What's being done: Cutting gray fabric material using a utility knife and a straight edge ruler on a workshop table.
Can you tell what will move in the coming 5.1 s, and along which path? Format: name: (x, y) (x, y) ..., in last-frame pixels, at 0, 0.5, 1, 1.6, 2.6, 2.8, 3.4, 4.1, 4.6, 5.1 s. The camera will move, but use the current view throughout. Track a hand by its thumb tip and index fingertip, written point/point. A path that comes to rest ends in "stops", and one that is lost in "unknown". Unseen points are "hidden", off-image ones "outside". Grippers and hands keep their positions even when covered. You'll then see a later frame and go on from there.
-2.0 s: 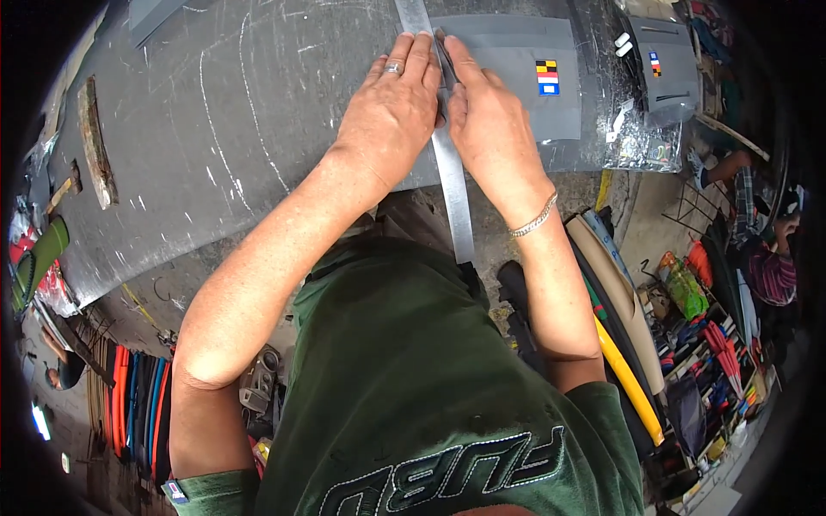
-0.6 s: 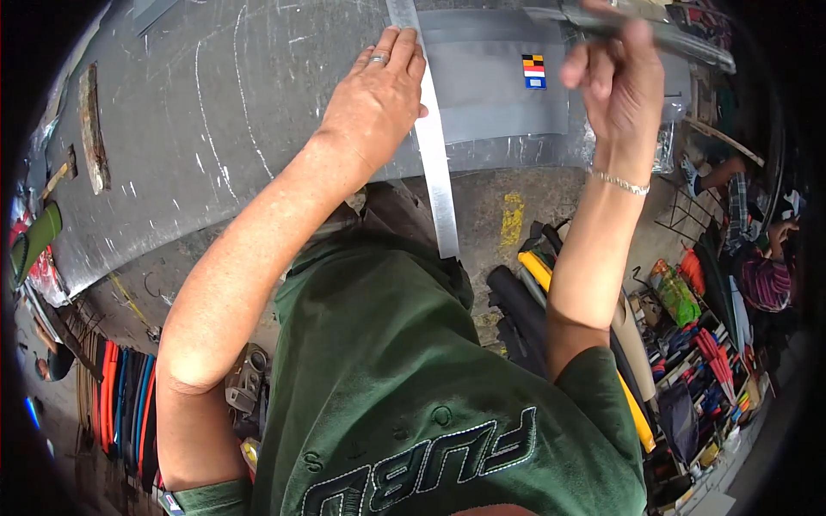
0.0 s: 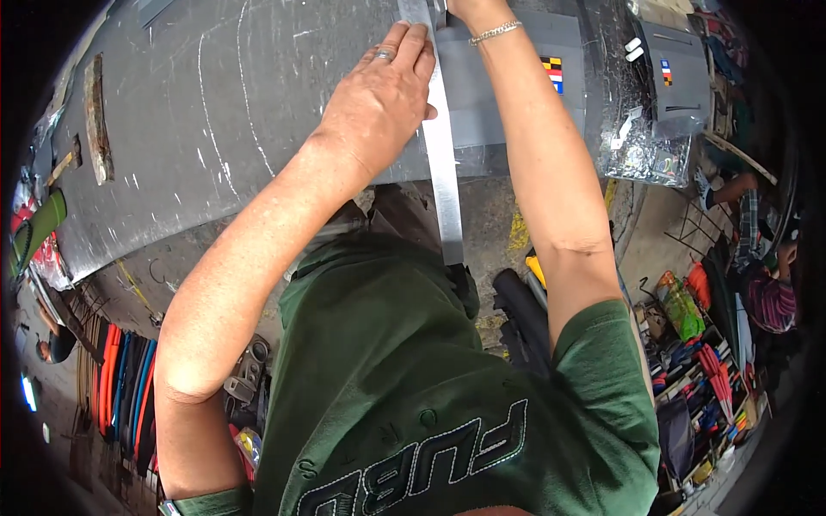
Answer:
long metal ruler: (436, 110) (432, 110) (429, 112) (431, 110) (419, 73) (360, 52) (320, 26) stops
utility knife: (440, 10) (437, 13) (437, 16) hidden (531, 50) (493, 96) (505, 58) (498, 55) (487, 76) (517, 77)
gray fabric panel with flag patch: (475, 84) (475, 84) (475, 84) (475, 84) (475, 84) (475, 84) (524, 90) (508, 87) (516, 93) (496, 106)
left hand: (433, 102)/(431, 40) (434, 101)/(428, 42) (435, 101)/(430, 40) (433, 111)/(428, 47) (433, 98)/(450, 47) (389, 75)/(396, 32) (437, 54)/outside (462, 34)/(465, 23) (452, 46)/(458, 36) (460, 41)/(462, 15)
right hand: outside outside outside outside (492, 52)/(514, 54) (468, 104)/(496, 107) (468, 58)/(474, 56) (467, 54)/(470, 51) (469, 46)/(482, 48) (499, 53)/(502, 49)

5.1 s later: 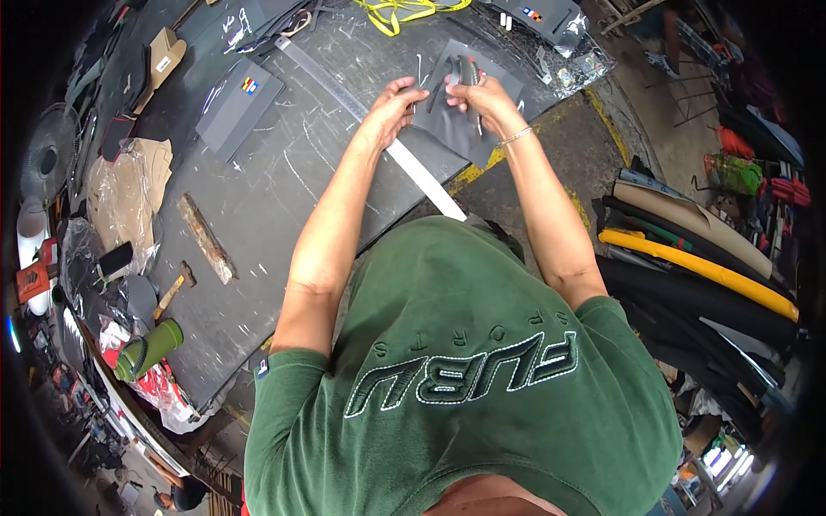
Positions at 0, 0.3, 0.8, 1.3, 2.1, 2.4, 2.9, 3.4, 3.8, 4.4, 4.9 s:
long metal ruler: (361, 119) (361, 119) (361, 119) (361, 119) (361, 119) (443, 181) (457, 94) (437, 121) (443, 118) stops
utility knife: (470, 90) (490, 60) (461, 21) (471, 85) (482, 191) (482, 174) (544, 177) (512, 198) (503, 176) (498, 162) (501, 158)
gray fabric panel with flag patch: (465, 103) (457, 106) (425, 127) (373, 161) (369, 159) (370, 159) (410, 136) (405, 143) stops
narrow gray fabric strip: (438, 84) (454, 26) hidden hidden hidden hidden hidden hidden hidden hidden hidden
left hand: (429, 92)/(420, 80) (425, 117)/(418, 99) (382, 137)/(378, 124) (338, 179)/(330, 171) (398, 161)/(376, 135) (403, 161)/(362, 135) (417, 129)/(384, 108) (406, 109)/(388, 84) (414, 113)/(392, 85) (424, 117)/(394, 80) (422, 121)/(390, 91)
right hand: (451, 85)/(452, 83) (478, 37)/(474, 41) (407, 6)/(411, 12) (458, 4)/(451, 2) (468, 194)/(478, 197) (473, 181)/(475, 188) (528, 169)/(535, 181) (499, 196)/(510, 196) (491, 175)/(497, 183) (479, 166)/(488, 176) (479, 167)/(491, 178)

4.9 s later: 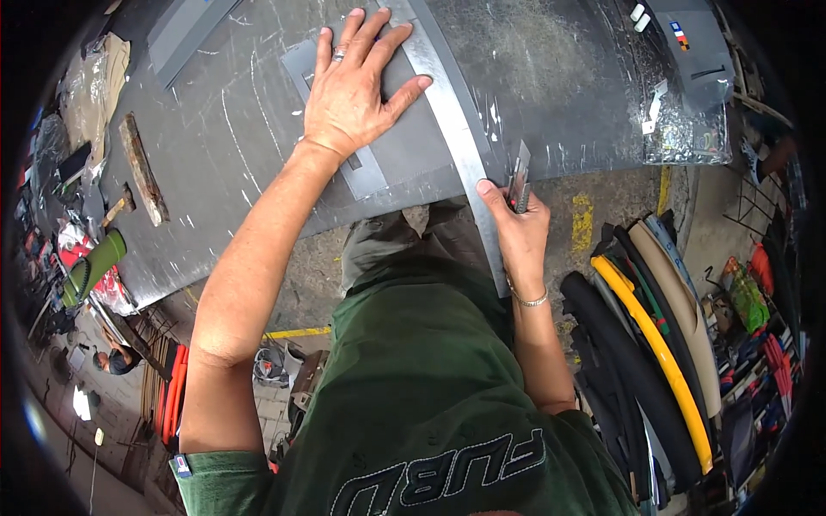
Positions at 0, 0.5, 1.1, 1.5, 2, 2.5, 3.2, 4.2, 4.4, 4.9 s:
long metal ruler: (450, 116) (451, 117) (451, 119) (452, 120) (450, 119) (451, 119) (452, 118) (447, 118) (452, 113) (446, 95)
utility knife: (520, 184) (515, 181) (519, 180) (520, 179) (520, 179) (521, 182) (523, 182) (520, 181) (522, 174) (508, 149)
right hand: (484, 184)/(493, 201) (481, 178)/(493, 203) (484, 177)/(501, 207) (486, 175)/(495, 203) (483, 180)/(491, 195) (485, 181)/(495, 200) (487, 183)/(499, 205) (482, 182)/(495, 201) (488, 175)/(499, 197) (481, 157)/(487, 164)

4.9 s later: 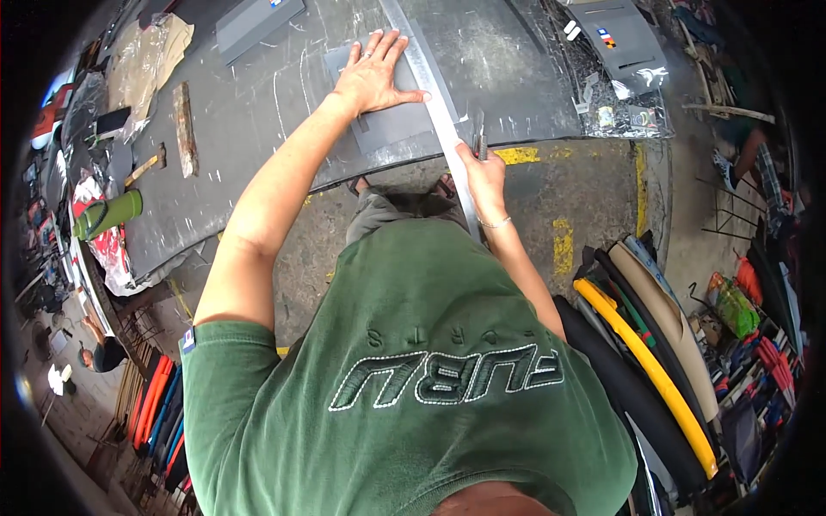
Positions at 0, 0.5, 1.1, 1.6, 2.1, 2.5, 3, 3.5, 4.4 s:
utility knife: (481, 142) (477, 137) (478, 139) (480, 140) (479, 140) (480, 140) (479, 141) (480, 141) (438, 65)
right hand: (460, 147)/(466, 156) (457, 142)/(461, 154) (458, 141)/(460, 150) (458, 142)/(461, 151) (458, 141)/(461, 152) (459, 141)/(462, 150) (458, 141)/(462, 151) (460, 141)/(464, 153) (446, 72)/(442, 43)

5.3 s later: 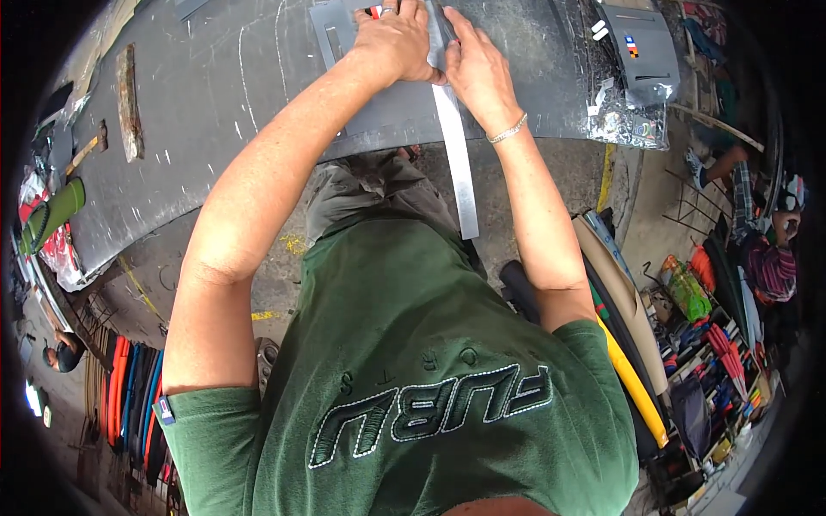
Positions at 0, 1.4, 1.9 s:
utility knife: (447, 32) (468, 82) (474, 114)
right hand: (462, 43)/(461, 12) (477, 102)/(475, 64) (483, 134)/(484, 95)

